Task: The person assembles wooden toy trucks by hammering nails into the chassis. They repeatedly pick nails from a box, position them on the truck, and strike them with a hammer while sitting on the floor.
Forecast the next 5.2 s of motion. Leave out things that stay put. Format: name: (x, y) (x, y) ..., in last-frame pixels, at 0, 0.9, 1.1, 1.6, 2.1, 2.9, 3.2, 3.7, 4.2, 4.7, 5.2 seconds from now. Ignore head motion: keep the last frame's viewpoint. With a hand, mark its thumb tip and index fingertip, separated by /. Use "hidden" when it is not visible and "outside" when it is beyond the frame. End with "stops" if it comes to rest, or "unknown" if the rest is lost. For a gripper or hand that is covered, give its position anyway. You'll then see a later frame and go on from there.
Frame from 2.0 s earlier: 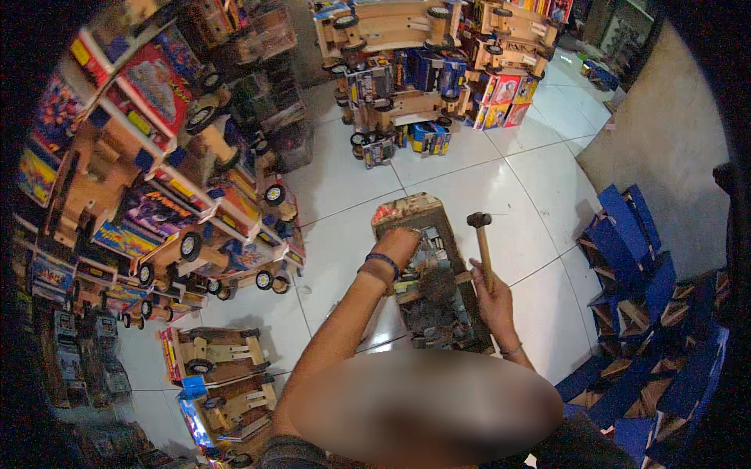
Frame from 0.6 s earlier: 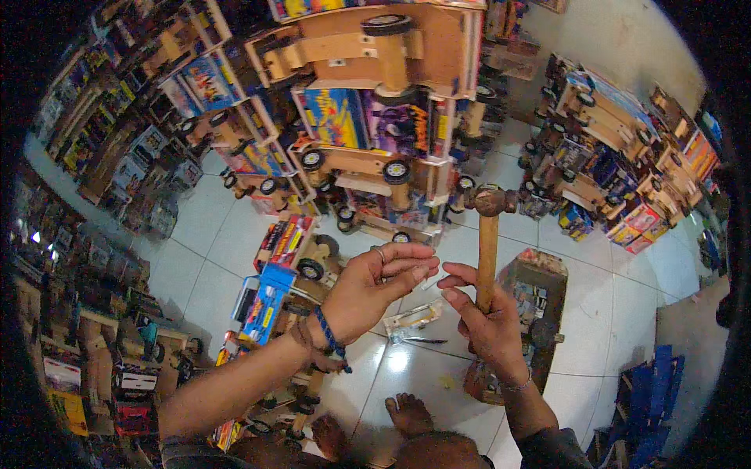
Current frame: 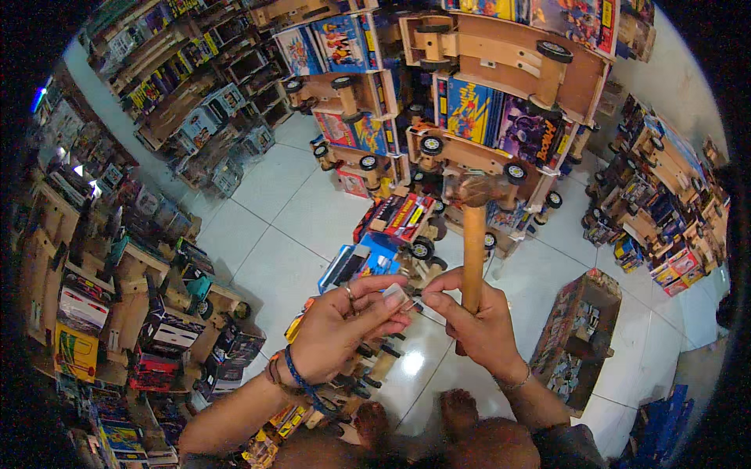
wooden-handled hammer: (473, 249) (388, 300) (409, 317) (429, 312) (417, 306) (367, 330) (366, 337) (365, 339) (368, 343) (387, 335) (372, 317)
small silver mirror piece with nail: (398, 297) (302, 339) (296, 351) (310, 350) stops
left hand: (392, 300)/(399, 285) (292, 336)/(299, 326) (293, 352)/(298, 344) (306, 355)/(310, 348) (308, 357)/(311, 349) stops
right hand: (431, 300)/(430, 295) (394, 342)/(391, 323) (416, 356)/(414, 342) (433, 349)/(429, 339) (428, 344)/(425, 330) (413, 358)/(381, 319) (411, 362)/(376, 326) (412, 363)/(375, 329) (421, 365)/(378, 336) (437, 357)/(390, 334) (388, 358)/(390, 324)

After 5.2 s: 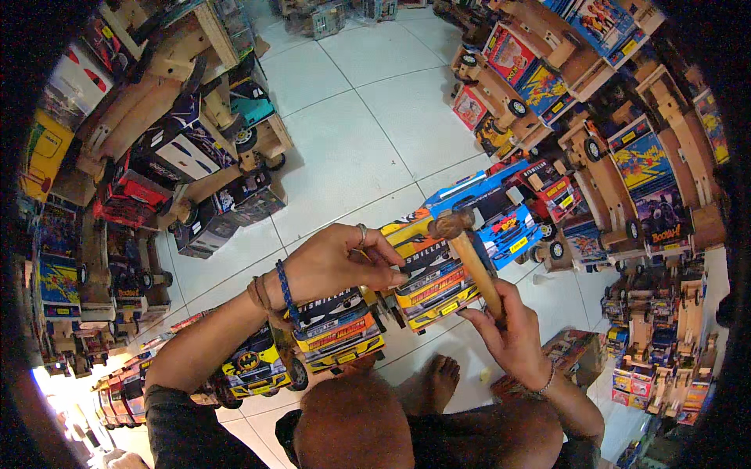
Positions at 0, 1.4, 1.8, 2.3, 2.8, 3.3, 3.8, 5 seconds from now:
wooden-handled hammer: (474, 265) (450, 261) (447, 256) (448, 252) (456, 253) stops
left hand: (400, 281)/(396, 270) (390, 291)/(393, 275) (383, 286)/(387, 277) (390, 286)/(401, 271) (383, 285)/(412, 264) (388, 289)/(398, 270) (389, 285)/(397, 267) (378, 296)/(399, 276)
right hand: (468, 317)/(488, 283) (452, 308)/(471, 271) (451, 304)/(468, 282) (449, 301)/(469, 280) (451, 299)/(474, 281) stops

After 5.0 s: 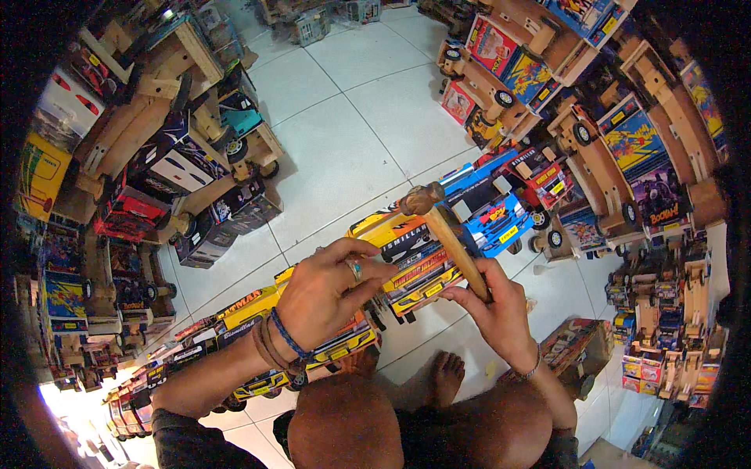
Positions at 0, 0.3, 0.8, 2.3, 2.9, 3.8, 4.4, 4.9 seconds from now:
wooden-handled hammer: (452, 244) (451, 237) (470, 230) (462, 279) (470, 271) (467, 288) (477, 287) (492, 293)
left hand: (370, 289)/(389, 268) (371, 287)/(391, 266) (378, 289)/(394, 270) (380, 289)/(395, 270) (389, 285)/(391, 261) (386, 277)/(392, 260) stops
right hand: (448, 292)/(469, 271) (449, 287)/(467, 260) (457, 293)/(479, 250) (501, 334)/(486, 290) (502, 316)/(493, 276) (503, 338)/(487, 294) (510, 338)/(489, 301) (506, 335)/(494, 300)

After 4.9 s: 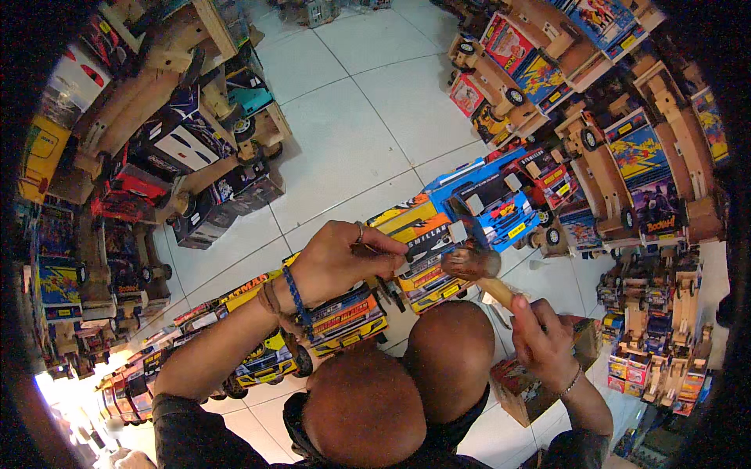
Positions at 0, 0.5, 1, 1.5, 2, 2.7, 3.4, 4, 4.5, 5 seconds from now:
wooden-handled hammer: (498, 290) (485, 287) (472, 279) (467, 284) (482, 279) (466, 284) (457, 235) (448, 220) (437, 227) (441, 226)
left hand: (397, 267)/(398, 255) (398, 267)/(401, 254) (395, 270)/(400, 256) (395, 267)/(402, 254) (395, 266)/(402, 256) (389, 267)/(402, 253) (389, 278)/(400, 259) (379, 271)/(392, 249) (371, 268)/(382, 245) (370, 268)/(386, 237)
right hand: (508, 331)/(501, 297) (505, 329)/(491, 297) (509, 325)/(489, 293) (508, 323)/(488, 300) (508, 320)/(492, 292) (505, 323)/(484, 293) (456, 288)/(477, 251) (445, 275)/(467, 248) (442, 276)/(460, 253) (443, 275)/(459, 245)

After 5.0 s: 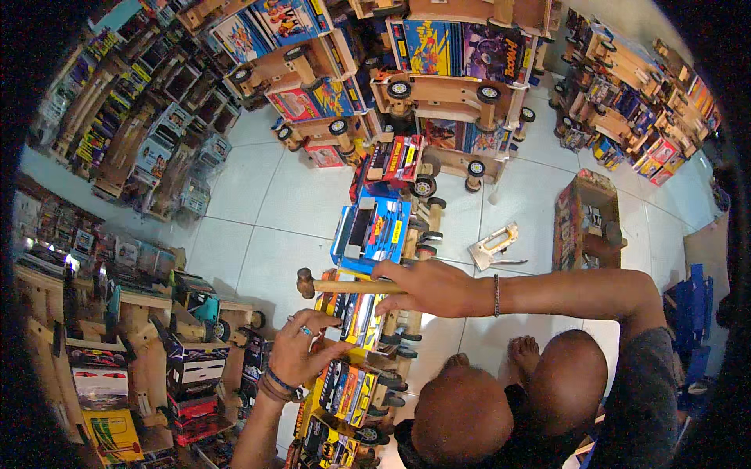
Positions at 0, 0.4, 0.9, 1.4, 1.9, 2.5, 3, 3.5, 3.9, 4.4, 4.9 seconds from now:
wooden-handled hammer: (352, 286) (406, 249) (643, 265) (641, 280) (641, 280) (622, 250) (624, 270) (615, 275) (601, 249) (533, 253) (504, 260)
small silver mirror piece with nail: hidden hidden hidden hidden (593, 278) (616, 272) (614, 281) (608, 284) (585, 262) (480, 273) (342, 357)
left hand: (347, 348)/(334, 324) (349, 344)/(329, 308) (571, 275)/(577, 272) (571, 291)/(573, 279) (596, 285)/(597, 279) (612, 277)/(624, 261) (611, 286)/(618, 272) (606, 282)/(607, 274) (586, 262)/(577, 255) (480, 276)/(464, 264) (333, 361)/(337, 344)
right hand: (381, 314)/(383, 280) (446, 282)/(440, 237) (632, 272)/(627, 275) (633, 287)/(628, 292) (632, 287)/(627, 290) (621, 276)/(609, 268) (618, 296)/(613, 280) (610, 294)/(602, 296) (600, 278)/(589, 279) (545, 299)/(537, 289) (513, 299)/(506, 288)

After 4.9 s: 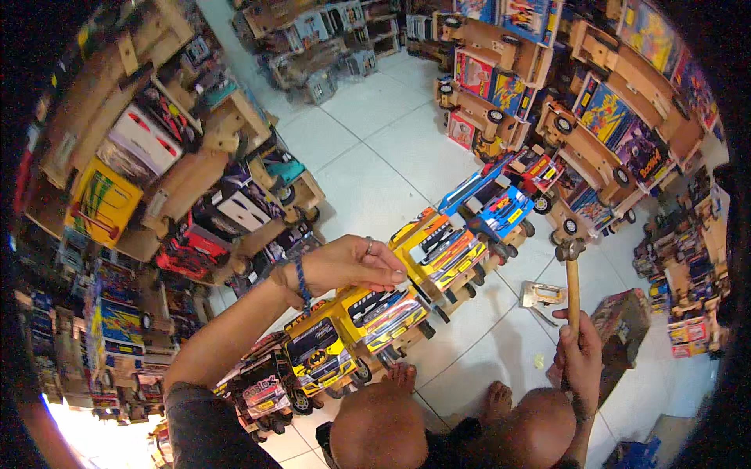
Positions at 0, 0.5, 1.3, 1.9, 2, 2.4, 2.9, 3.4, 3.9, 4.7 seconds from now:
wooden-handled hammer: (573, 293) (553, 306) (517, 308) (474, 319) (463, 323) (464, 315) (453, 319) (472, 326) (442, 320) (451, 320)
small silver mirror piece with nail: (401, 283) (409, 283) (414, 281) stops
left hand: (395, 280)/(403, 270) (403, 283)/(410, 277) (405, 287)/(412, 278) stops
right hand: (561, 327)/(558, 318) (541, 339)/(538, 331) (509, 343)/(507, 330) (494, 359)/(493, 317) (489, 362)/(482, 319) (489, 355)/(483, 311) (484, 358)/(469, 318) (490, 360)/(469, 323) (490, 352)/(474, 318) (485, 358)/(470, 321)

